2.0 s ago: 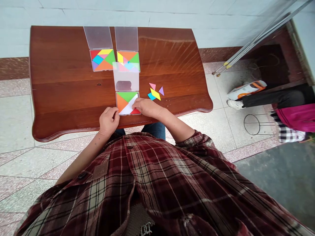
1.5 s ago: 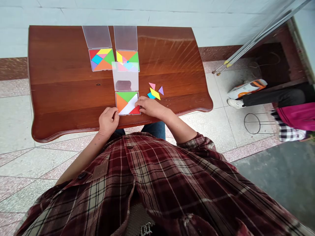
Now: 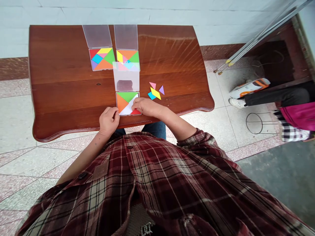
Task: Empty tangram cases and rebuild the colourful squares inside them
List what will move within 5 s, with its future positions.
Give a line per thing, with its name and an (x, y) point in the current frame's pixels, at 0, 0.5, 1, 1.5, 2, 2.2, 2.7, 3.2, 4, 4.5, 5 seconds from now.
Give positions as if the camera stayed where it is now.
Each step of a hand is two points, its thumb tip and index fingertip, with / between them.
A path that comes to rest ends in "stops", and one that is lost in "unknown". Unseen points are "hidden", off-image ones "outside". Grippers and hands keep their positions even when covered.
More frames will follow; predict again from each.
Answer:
left hand: (117, 113)/(119, 113) (117, 113)/(119, 113) (117, 113)/(119, 113) (116, 112)/(119, 112) (117, 113)/(119, 112) (117, 113)/(119, 112) (116, 112)/(119, 112) (116, 113)/(119, 113) (129, 115)/(130, 113) (142, 117)/(138, 110) (142, 115)/(139, 109)
right hand: (136, 109)/(133, 113) (138, 110)/(134, 112) (140, 112)/(136, 112) (140, 110)/(136, 110) (140, 109)/(137, 111) (143, 101)/(139, 101) (162, 92)/(160, 88) (154, 97)/(153, 92) (154, 96)/(156, 93) stops

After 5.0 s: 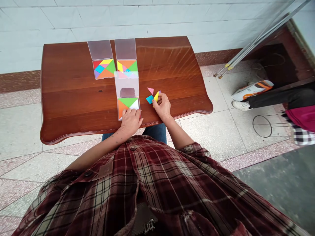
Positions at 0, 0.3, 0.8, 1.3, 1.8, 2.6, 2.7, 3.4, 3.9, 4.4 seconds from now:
yellow parallelogram tangram piece: (156, 96) (156, 97) (156, 97) (156, 97) (156, 97) (156, 97) (156, 97) (137, 105) stops
left hand: (141, 119)/(139, 113) (142, 119)/(137, 113) (141, 119)/(139, 113) (141, 119)/(138, 112) (141, 119)/(135, 115) (143, 119)/(135, 115) (139, 116)/(131, 114) (119, 112)/(119, 112) stops
right hand: (153, 101)/(155, 96) (153, 100)/(155, 96) (153, 100)/(155, 97) (152, 100)/(155, 97) (152, 100)/(154, 97) (151, 99)/(157, 95) (152, 99)/(158, 95) (137, 108)/(139, 101) (137, 105)/(137, 98) (135, 112)/(135, 103)

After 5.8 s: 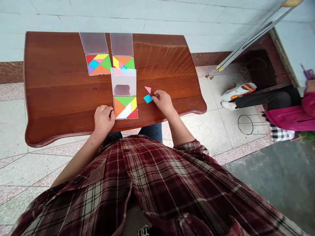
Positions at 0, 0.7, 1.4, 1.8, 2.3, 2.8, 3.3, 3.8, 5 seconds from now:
blue square tangram piece: (148, 99) (143, 101) (125, 112) stops
small purple triangle tangram piece: (157, 94) (157, 94) (157, 94) (157, 94) (157, 93) (156, 92) (157, 92) hidden (157, 102)
right hand: (153, 98)/(152, 97) (142, 106)/(143, 100) (126, 116)/(126, 108) (137, 107)/(135, 101) (155, 98)/(152, 97) (155, 95)/(157, 93) (155, 94)/(158, 92) (159, 98)/(160, 95) (155, 106)/(155, 101)

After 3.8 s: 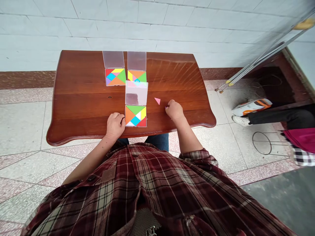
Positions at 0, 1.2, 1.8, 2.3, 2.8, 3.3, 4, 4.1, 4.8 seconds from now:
small purple triangle tangram piece: hidden (166, 112) (165, 112) (147, 115) (142, 115) (139, 115) stops
right hand: (168, 108)/(169, 105) (164, 115)/(164, 111) (168, 113)/(164, 112) (148, 114)/(148, 115) (144, 116)/(142, 116) (143, 114)/(140, 113) (145, 108)/(142, 110) (144, 112)/(141, 113) (158, 101)/(158, 99)

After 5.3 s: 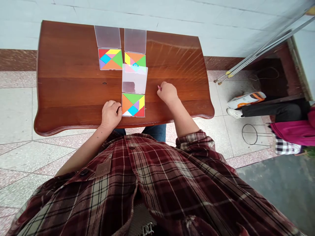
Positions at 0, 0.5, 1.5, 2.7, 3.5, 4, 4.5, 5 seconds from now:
small pink triangle tangram piece: (159, 87) (161, 90) (126, 115) (127, 114) stops
left hand: (120, 108)/(121, 109) (120, 108)/(121, 109) (120, 108)/(122, 109) (120, 108)/(121, 110) (122, 109)/(123, 109) (121, 109)/(124, 108) (117, 107)/(121, 104) (116, 105)/(117, 101)
right hand: (157, 87)/(159, 88) (162, 91)/(160, 91) (129, 117)/(129, 116) (133, 112)/(128, 112) (144, 108)/(138, 107) (157, 103)/(153, 103) (157, 101)/(153, 100) (155, 101)/(151, 100)

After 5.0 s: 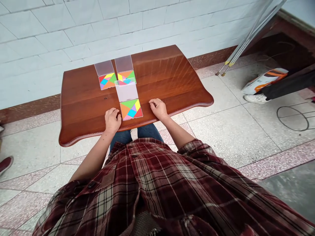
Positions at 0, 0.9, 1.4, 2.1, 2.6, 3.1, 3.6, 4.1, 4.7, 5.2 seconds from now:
clear hinged tangram case: (129, 103) (128, 102) (129, 104) (127, 102) (130, 102) (130, 101) (139, 102) (152, 97) (147, 76) (145, 71)
clear hinged tangram case: (125, 73) (125, 73) (125, 73) (125, 73) (125, 73) (125, 73) (125, 73) (125, 73) (125, 73) (126, 80)
left hand: (119, 115)/(120, 113) (119, 97)/(117, 93) (122, 99)/(120, 96) (119, 98)/(119, 96) (120, 98)/(122, 96) (122, 97)/(122, 95) (123, 100)/(124, 99) (122, 100)/(124, 99) (127, 90)/(127, 92) (127, 100)/(129, 99)
right hand: (151, 104)/(148, 105) (151, 107)/(148, 108) (150, 107)/(147, 108) (141, 120)/(139, 119) (142, 118)/(141, 120) (143, 117)/(141, 119) (151, 118)/(149, 120) (164, 111)/(162, 113) (159, 89)/(156, 90) (156, 85)/(153, 86)

